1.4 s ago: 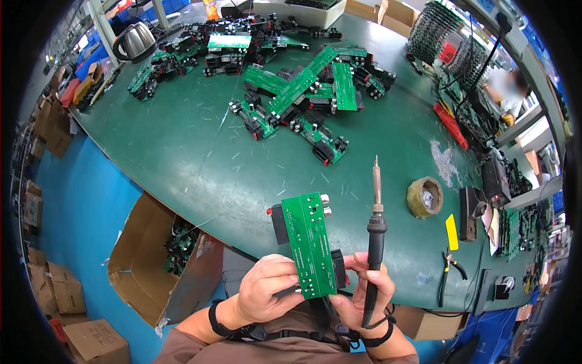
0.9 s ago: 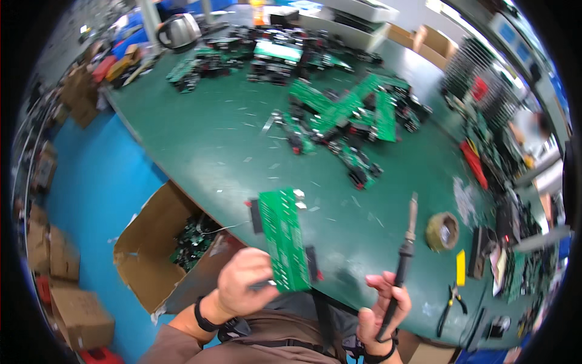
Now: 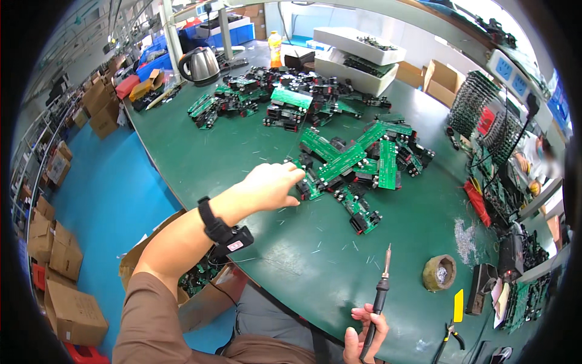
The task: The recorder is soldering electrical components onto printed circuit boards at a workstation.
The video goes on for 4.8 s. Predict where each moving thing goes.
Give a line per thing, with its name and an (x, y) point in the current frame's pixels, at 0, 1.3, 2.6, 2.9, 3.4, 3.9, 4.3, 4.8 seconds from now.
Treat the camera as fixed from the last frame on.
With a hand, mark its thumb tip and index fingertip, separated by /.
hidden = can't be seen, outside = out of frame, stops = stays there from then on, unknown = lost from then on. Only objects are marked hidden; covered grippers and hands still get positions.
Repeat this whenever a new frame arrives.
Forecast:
soldering iron: (380, 293) (397, 298) (390, 288) (390, 289) (396, 291) (400, 290) (385, 299) (368, 304)
green circuit board: (306, 180) (353, 279) (364, 286) stops
green circuit board: (341, 165) (341, 165) (318, 245) (323, 271) (325, 294) stops
solder wire: (244, 261) (244, 261) (244, 261) (244, 261) (244, 261) (281, 264) (287, 276) (290, 265)
left hand: (292, 198)/(298, 175) (332, 268)/(346, 261) (307, 273)/(297, 239) (323, 307)/(306, 268) (309, 322)/(305, 298) (278, 266)/(276, 256) (284, 289)/(291, 273) (290, 274)/(291, 270)
right hand: (348, 330)/(373, 314) (349, 332)/(385, 318) (345, 321)/(376, 304) (346, 322)/(376, 304) (360, 321)/(383, 303) (359, 328)/(391, 307) (391, 341)/(402, 314) (394, 324)/(395, 312)

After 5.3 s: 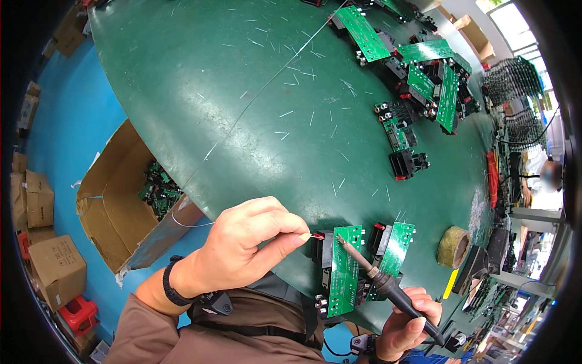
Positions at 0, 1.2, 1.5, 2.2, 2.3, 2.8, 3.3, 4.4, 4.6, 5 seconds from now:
soldering iron: hidden (391, 298) (436, 295) (421, 312) (411, 316) (394, 320) (392, 330) (379, 342) stops
solder wire: (308, 235) (212, 237) (219, 257) (219, 257) (219, 257) (300, 274) (302, 286) (325, 303) stops
left hand: (298, 237)/(302, 233) (295, 257)/(322, 220) (308, 262)/(329, 220) (310, 256)/(329, 221) (303, 261)/(316, 233) (283, 277)/(292, 275) (288, 285)/(296, 280) (310, 302)/(315, 305) stops

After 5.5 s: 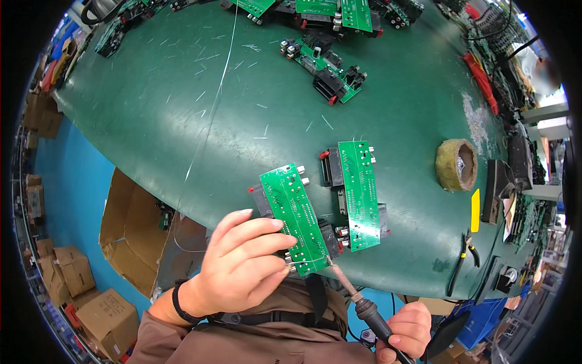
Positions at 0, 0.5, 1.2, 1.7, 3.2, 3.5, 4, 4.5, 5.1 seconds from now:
soldering iron: (370, 315) (385, 307) (459, 248) (405, 300) (399, 309) (406, 307) (402, 304) (400, 292) (408, 298)
green circuit board: (295, 218) (295, 218) (313, 216) (283, 205) (276, 222) (278, 240) (280, 251) (285, 259) (288, 257)
solder wire: (291, 264) (233, 193) (233, 193) hidden hidden hidden hidden hidden hidden
left hand: (280, 265)/(279, 264) (212, 189)/(215, 165) (277, 212)/(278, 166) (236, 199)/(229, 143) (220, 204)/(207, 135) (225, 213)/(209, 149) (233, 221)/(208, 165) (238, 226)/(214, 172) (239, 228)/(227, 176)
right hand: (380, 358)/(393, 337) (391, 354)/(406, 331) (451, 305)/(466, 271) (419, 342)/(421, 314) (410, 350)/(416, 323) (413, 348)/(421, 321) (407, 344)/(419, 318) (384, 315)/(410, 308) (413, 338)/(423, 313)

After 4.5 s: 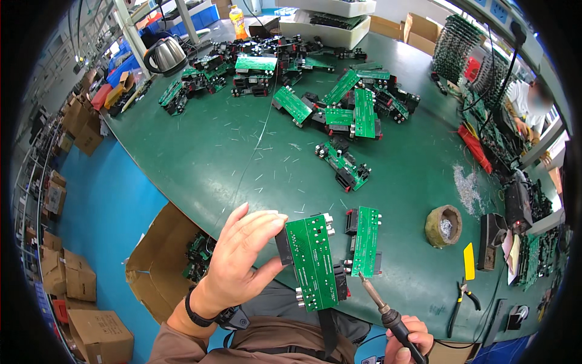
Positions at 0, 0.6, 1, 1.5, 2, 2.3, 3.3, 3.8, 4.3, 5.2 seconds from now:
soldering iron: (395, 324) (397, 320) (396, 318) (397, 313) (408, 293) (393, 263) (405, 258) (431, 271) (417, 266) (404, 263)
green circuit board: (313, 263) (317, 263) (316, 262) (313, 262) (310, 261) (330, 279) (349, 265) (321, 251) (299, 250) hidden
right hand: (382, 344)/(403, 336) (402, 351)/(410, 333) (398, 351)/(409, 331) (397, 353)/(409, 330) (385, 339)/(398, 325) (358, 302)/(376, 294) (385, 278)/(393, 277) (410, 289)/(417, 288) (393, 288)/(400, 285) (381, 288)/(389, 284)

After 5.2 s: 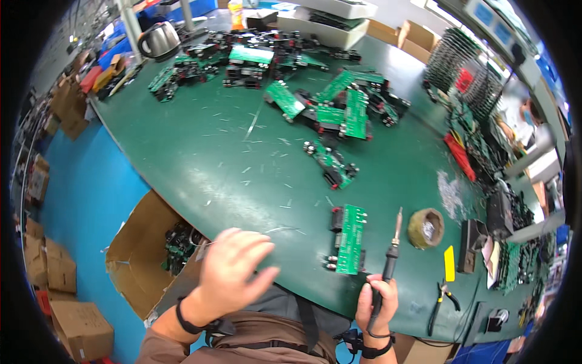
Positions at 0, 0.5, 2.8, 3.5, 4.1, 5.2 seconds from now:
soldering iron: (389, 264) (387, 270) (357, 280) (364, 282) (430, 285) (366, 313)
green circuit board: (350, 239) (333, 243) (321, 265) (321, 265) (323, 265) (324, 282)
solder wire: (273, 229) (273, 229) (276, 249) (288, 230) (305, 230) (312, 249)
left hand: (268, 268)/(264, 242) (328, 282)/(321, 267) (272, 255)/(269, 247) (284, 266)/(290, 233) (297, 269)/(304, 240) (296, 284)/(308, 257)
right hand: (366, 287)/(374, 283) (361, 294)/(372, 290) (384, 307)/(384, 287) (370, 320)/(380, 289) (425, 324)/(435, 301) (387, 347)/(385, 325)

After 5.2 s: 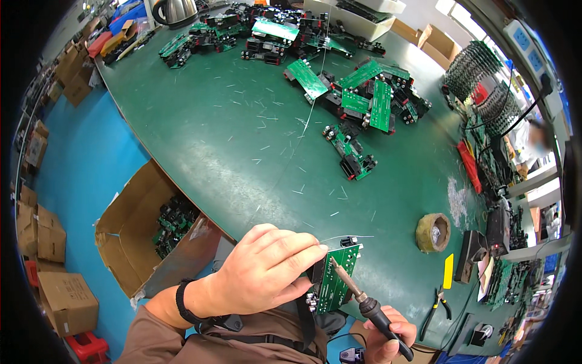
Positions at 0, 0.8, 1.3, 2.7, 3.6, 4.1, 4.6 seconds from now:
soldering iron: (373, 312) (376, 315) (368, 318) (373, 301) (407, 295) (362, 294) (358, 291)
green circuit board: (335, 278) (337, 276) (336, 275) (320, 247) stops
solder wire: (325, 240) (326, 238) (323, 238) (297, 204) (288, 244) stops
left hand: (303, 277)/(323, 250) (304, 277)/(323, 248) (302, 277)/(321, 248) (293, 246)/(300, 210) (283, 246)/(277, 240) (280, 253)/(276, 249) (280, 254)/(276, 249)
right hand: (391, 348)/(390, 325) (388, 353)/(391, 328) (383, 359)/(388, 331) (386, 333)/(392, 313) (420, 325)/(424, 305) (378, 321)/(389, 303) (372, 319)/(386, 301)

